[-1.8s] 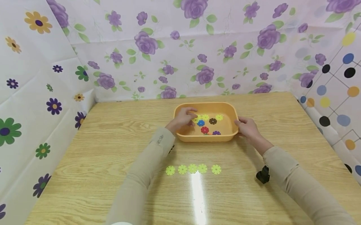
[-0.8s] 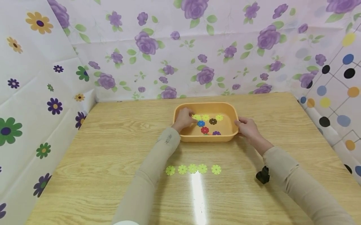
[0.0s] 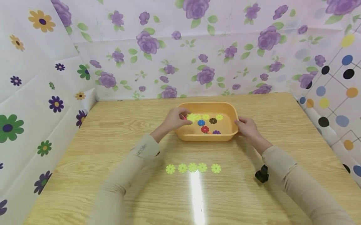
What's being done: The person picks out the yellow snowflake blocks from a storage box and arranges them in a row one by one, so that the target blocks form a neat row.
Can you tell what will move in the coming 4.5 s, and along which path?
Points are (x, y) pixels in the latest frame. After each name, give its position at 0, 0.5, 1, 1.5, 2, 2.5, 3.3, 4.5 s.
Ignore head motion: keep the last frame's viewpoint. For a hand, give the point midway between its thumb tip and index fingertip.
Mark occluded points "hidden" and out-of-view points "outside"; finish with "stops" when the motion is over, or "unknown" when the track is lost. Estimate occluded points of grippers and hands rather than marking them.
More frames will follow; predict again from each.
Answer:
yellow snowflake block: (191, 117) (175, 129) (161, 155) (158, 166) stops
left hand: (190, 118) (173, 130) (161, 155) (157, 167) (161, 137) (171, 116) (174, 119) (174, 119)
right hand: (232, 118) (232, 118) (232, 118) (232, 118) (232, 118) (234, 112) (214, 111) (212, 117)

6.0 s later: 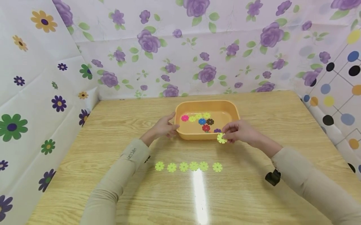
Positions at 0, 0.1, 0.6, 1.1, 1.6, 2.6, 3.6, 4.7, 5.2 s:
yellow snowflake block: (222, 138) (223, 143) (228, 163) (228, 167) stops
yellow snowflake block: (206, 116) (206, 116) (206, 116) (206, 116) (206, 116) (206, 116) (209, 116) (209, 114) (215, 119)
right hand: (219, 136) (219, 141) (224, 159) (223, 152) (217, 127) (206, 112) (206, 117) (208, 112) (213, 116)

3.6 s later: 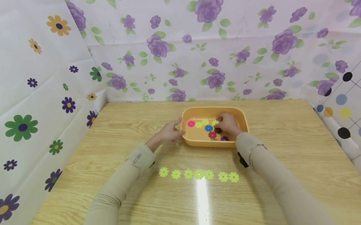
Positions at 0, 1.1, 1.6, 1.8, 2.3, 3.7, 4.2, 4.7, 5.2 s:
yellow snowflake block: (215, 122) (216, 121) (223, 126) (225, 130) (235, 142) (249, 177) stops
right hand: (212, 123) (215, 119) (220, 123) (222, 126) (231, 139) (243, 169) (235, 146) (221, 129) (209, 122)

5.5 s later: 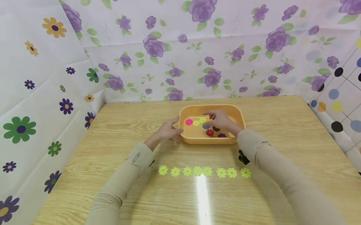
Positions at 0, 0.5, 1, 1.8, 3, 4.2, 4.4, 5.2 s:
yellow snowflake block: (196, 122) (196, 122) (196, 122) (199, 122) (212, 117) (235, 134) (240, 138) (256, 162)
right hand: (200, 119) (194, 122) (195, 122) (199, 121) (212, 114) (233, 130) (237, 133) (252, 157)

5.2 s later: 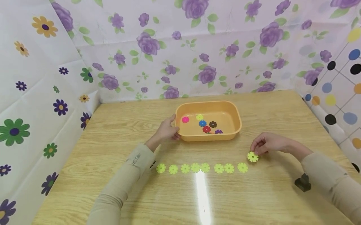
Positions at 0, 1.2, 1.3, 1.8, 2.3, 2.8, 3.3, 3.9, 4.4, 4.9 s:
yellow snowflake block: (253, 157) (254, 167) stops
yellow snowflake block: (200, 117) (200, 117) (200, 117) (200, 117) (200, 117) (200, 117) (201, 117) (198, 117) (197, 115) (208, 114)
right hand: (249, 152) (234, 130) (229, 127) (210, 113) (197, 113) (197, 116) (198, 118) (196, 117) (195, 113) (206, 113)

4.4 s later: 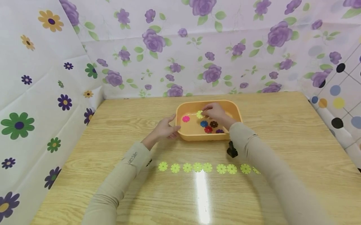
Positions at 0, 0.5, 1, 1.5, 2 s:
yellow snowflake block: (200, 114) (212, 114) (226, 120) (245, 126) (264, 139)
right hand: (199, 112) (210, 112) (223, 116) (242, 123) (259, 135)

